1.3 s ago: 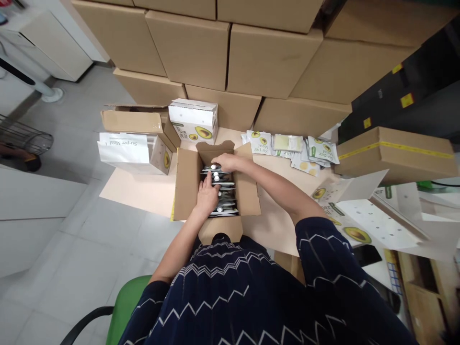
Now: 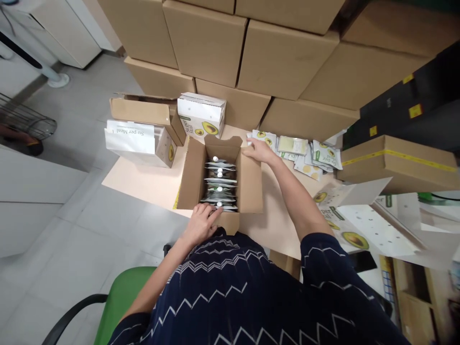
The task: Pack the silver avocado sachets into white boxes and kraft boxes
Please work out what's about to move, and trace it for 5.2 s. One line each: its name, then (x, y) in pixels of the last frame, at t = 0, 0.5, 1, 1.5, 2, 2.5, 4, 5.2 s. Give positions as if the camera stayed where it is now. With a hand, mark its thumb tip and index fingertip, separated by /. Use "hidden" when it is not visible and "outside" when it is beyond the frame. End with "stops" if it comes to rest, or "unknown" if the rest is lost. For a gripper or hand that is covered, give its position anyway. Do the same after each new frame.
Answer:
kraft box with yellow tape: (221, 182) (214, 191) (218, 190) (221, 195) (219, 198) (218, 189) (199, 137) (196, 139)
white avocado-print box: (346, 217) (346, 217) (346, 217) (346, 217) (346, 217) (346, 217) (346, 217) (334, 200)
right hand: (245, 152)/(246, 144) (259, 202)/(259, 204) (240, 174)/(241, 160) (251, 176)/(244, 169) (258, 203)/(246, 177) (251, 191)/(248, 176) (222, 141)/(227, 131) (333, 218)/(323, 214)

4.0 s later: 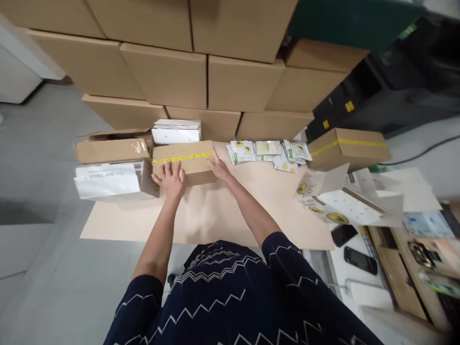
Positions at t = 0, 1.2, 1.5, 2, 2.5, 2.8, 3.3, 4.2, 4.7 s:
white avocado-print box: (327, 195) (321, 193) (251, 207) (241, 209) (244, 204) (244, 200) (248, 205) (248, 199) (250, 197)
silver avocado sachet: (298, 150) (298, 150) (298, 150) (298, 150) (298, 150) (298, 150) (298, 150) (295, 151) (301, 164)
left hand: (183, 171)/(179, 163) (286, 212)/(294, 208) (285, 228)/(284, 225) (239, 247)/(233, 219) (243, 232)/(239, 225) (244, 224)/(240, 223) (247, 231)/(244, 232) (247, 227)/(247, 228) (252, 227)/(247, 225)
right hand: (207, 162)/(210, 151) (320, 209)/(311, 208) (283, 222)/(269, 217) (287, 225)/(264, 211) (259, 196)/(249, 187) (250, 183)/(245, 172) (252, 173)/(249, 172) (287, 165)/(286, 161) (327, 175)/(322, 172)

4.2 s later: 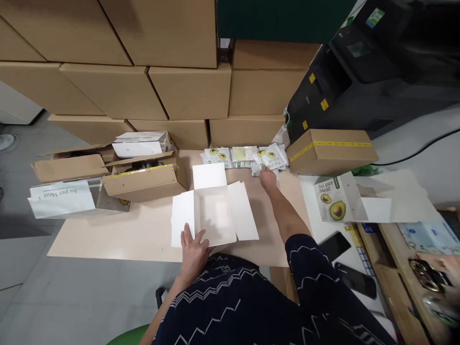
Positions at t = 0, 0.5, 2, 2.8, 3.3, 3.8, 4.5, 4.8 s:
silver avocado sachet: (272, 157) (266, 173) (213, 234) (224, 232) (224, 232) (224, 232) hidden hidden
pale yellow-green sachet: (244, 153) (244, 153) (244, 153) (244, 153) (239, 156) (232, 174) (215, 215) (217, 216)
left hand: (209, 245)/(209, 246) (214, 244)/(209, 242) (209, 239)/(206, 227) (207, 237)/(212, 241) (209, 236)/(213, 240) (209, 236)/(213, 239) (208, 239)/(211, 243) (209, 239)/(211, 243)
right hand: (263, 173)/(264, 168) (289, 187)/(286, 183) unknown

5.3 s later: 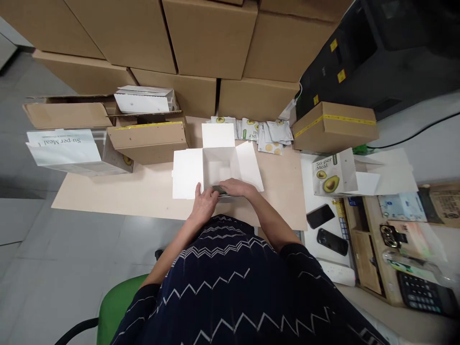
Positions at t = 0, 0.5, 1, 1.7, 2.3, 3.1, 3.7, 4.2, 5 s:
silver avocado sachet: (280, 131) (280, 131) (279, 129) (261, 148) (240, 149) (223, 186) stops
silver avocado sachet: hidden hidden hidden (277, 132) (277, 132) (277, 132) (277, 132) (272, 135) (248, 128)
left hand: (217, 197)/(217, 196) (213, 197)/(218, 195) (212, 198)/(218, 198) (213, 197)/(219, 197) (212, 198)/(218, 200) (214, 192)/(218, 186) (213, 194)/(221, 190) stops
right hand: (221, 188)/(221, 194) (222, 191)/(223, 197) (268, 138)/(278, 131) (262, 155)/(258, 150) (250, 156)/(244, 149) (226, 185)/(225, 188) (257, 130)/(256, 133) (262, 144)/(269, 139) (276, 134)/(270, 132)

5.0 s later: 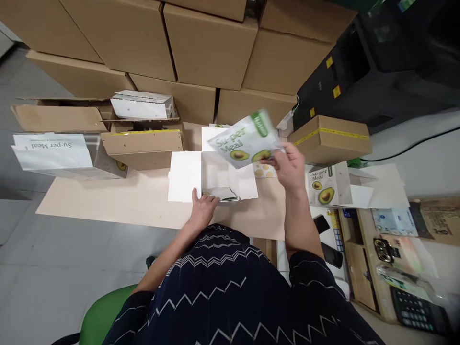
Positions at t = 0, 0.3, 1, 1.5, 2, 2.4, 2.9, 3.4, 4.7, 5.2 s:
silver avocado sachet: (246, 140) (217, 185) (215, 191) (219, 189) (219, 189) (219, 189) (219, 189) hidden hidden hidden
sachet with yellow dots: (264, 170) (264, 170) (264, 170) (264, 170) (259, 168) (256, 167) (234, 160) (213, 186) (222, 191) (223, 189)
left hand: (209, 204)/(219, 202) (210, 203)/(218, 202) (213, 201)/(217, 198) (214, 201)/(218, 193) (211, 202)/(218, 196) (211, 202)/(217, 197) (210, 205)/(218, 201) (212, 207)/(218, 203) (221, 202)/(219, 196) (213, 193)/(216, 194)
right hand: (274, 149)/(268, 146) (232, 181)/(227, 181) (226, 191)/(218, 191) (225, 174)/(219, 169) unknown

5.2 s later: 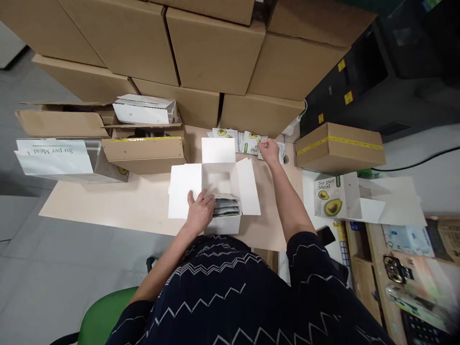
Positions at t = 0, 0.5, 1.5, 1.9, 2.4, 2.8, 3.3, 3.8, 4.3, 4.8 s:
silver avocado sachet: (276, 150) (272, 151) (225, 177) (216, 188) (220, 194) (222, 193) (222, 193) (222, 193) hidden hidden
silver avocado sachet: (252, 144) (252, 144) (252, 144) (252, 144) (252, 144) (252, 144) (255, 144) (249, 148) (234, 158) (216, 186)
left hand: (213, 203)/(216, 204) (212, 204)/(216, 204) (212, 203)/(215, 205) (212, 203)/(216, 204) (205, 201)/(214, 195) stops
right hand: (257, 143)/(258, 144) (259, 159)/(266, 150) (246, 173)/(240, 172) (230, 194)/(227, 190) (228, 194)/(217, 195) (226, 161)/(223, 163) (240, 149)/(254, 139) (258, 156)/(257, 153) (255, 163)/(251, 162) (224, 186)/(218, 182)

